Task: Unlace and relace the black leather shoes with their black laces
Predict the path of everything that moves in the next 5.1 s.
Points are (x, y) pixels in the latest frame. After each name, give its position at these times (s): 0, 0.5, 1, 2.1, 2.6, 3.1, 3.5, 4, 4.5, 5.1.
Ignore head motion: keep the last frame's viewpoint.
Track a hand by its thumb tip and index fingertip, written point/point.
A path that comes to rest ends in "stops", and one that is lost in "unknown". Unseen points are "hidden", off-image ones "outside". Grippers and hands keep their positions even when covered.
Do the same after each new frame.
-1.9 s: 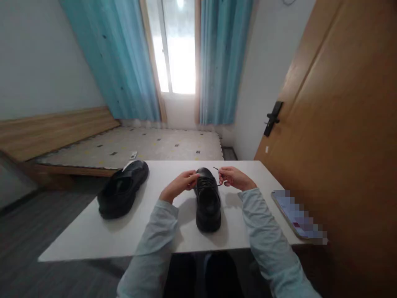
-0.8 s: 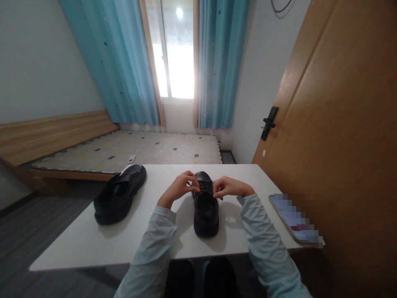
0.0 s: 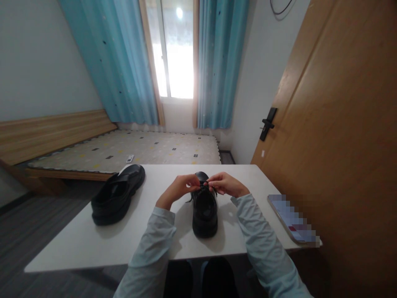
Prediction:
right hand: (209, 184)/(206, 185) (208, 185)/(203, 186) (206, 185)/(201, 185) (203, 189)/(199, 184) (205, 189)/(201, 182) (205, 187)/(204, 186) (206, 189)/(206, 189) (207, 189)/(209, 189) (211, 190)/(212, 190) (213, 192)/(214, 192)

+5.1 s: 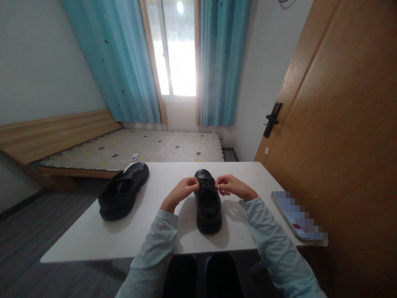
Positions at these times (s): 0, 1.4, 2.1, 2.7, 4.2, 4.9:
black leather shoe: (208, 203) (208, 203) (206, 201) (211, 189) (241, 167) (246, 168)
left hand: (200, 187)/(198, 190) (194, 177)/(194, 180) (195, 181)/(196, 180) (197, 185)/(198, 180) (196, 188)/(199, 184) (194, 186)/(198, 184)
right hand: (216, 188)/(217, 189) (220, 178)/(218, 175) (206, 224)/(205, 213) (213, 206)/(213, 201) (241, 175)/(243, 166) (201, 196)/(198, 196)

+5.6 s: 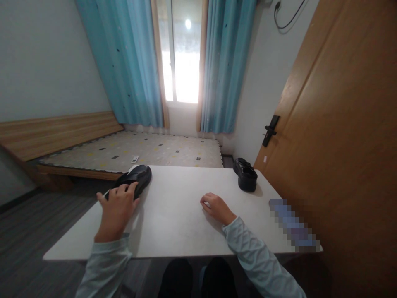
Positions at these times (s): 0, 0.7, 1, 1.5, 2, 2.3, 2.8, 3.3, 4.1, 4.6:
black leather shoe: (131, 184) (135, 184) (159, 182) (197, 192) (207, 200) (204, 198) (207, 205) stops
gray insole: hidden hidden (125, 198) (125, 198) (125, 198) (125, 198) (125, 198) (134, 195) (141, 192) (195, 179)
left hand: (137, 196)/(138, 184) (135, 189)/(137, 184) (160, 190)/(163, 184) (200, 208)/(204, 200) (216, 218)/(221, 209) (214, 214)/(219, 208) (204, 201)/(204, 197) unknown
right hand: (203, 204)/(201, 205) (204, 203)/(201, 205) (205, 202)/(202, 203) (214, 184)/(214, 179) (219, 182)/(214, 183) (216, 182)/(211, 182) (216, 183)/(212, 182) (219, 184)/(216, 183) (219, 184)/(216, 183) (218, 185)/(217, 177)

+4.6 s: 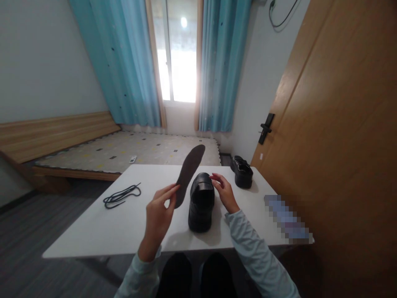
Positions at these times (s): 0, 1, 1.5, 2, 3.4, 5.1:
black leather shoe: (201, 203) (201, 203) (201, 203) (201, 203) (205, 191) (200, 204)
gray insole: (188, 174) (220, 191) (209, 206) (200, 221) (197, 235) hidden
left hand: (175, 195)/(179, 186) (210, 206)/(219, 194) (193, 174)/(194, 165) (192, 176)/(195, 175) (201, 193)/(204, 194) unknown
right hand: (213, 181)/(212, 174) (223, 179)/(222, 177) (211, 190)/(213, 186) (209, 194)/(208, 195) (206, 180)/(206, 181) (206, 181)/(205, 182)

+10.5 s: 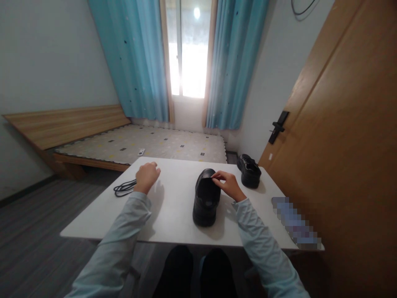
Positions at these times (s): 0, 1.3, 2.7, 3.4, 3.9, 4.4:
black shoelace: (125, 188) (191, 178) (182, 180) (186, 181) (187, 183) (188, 185)
left hand: (160, 169)/(157, 167) (197, 168)/(199, 165) (203, 175)/(204, 168) (196, 173)/(195, 174) (195, 177)/(196, 177) (197, 178)/(198, 178)
right hand: (213, 179)/(212, 179) (212, 178)/(209, 177) (206, 172)/(205, 171) (203, 180)/(202, 177) (203, 181)/(202, 177) (203, 177)/(202, 178)

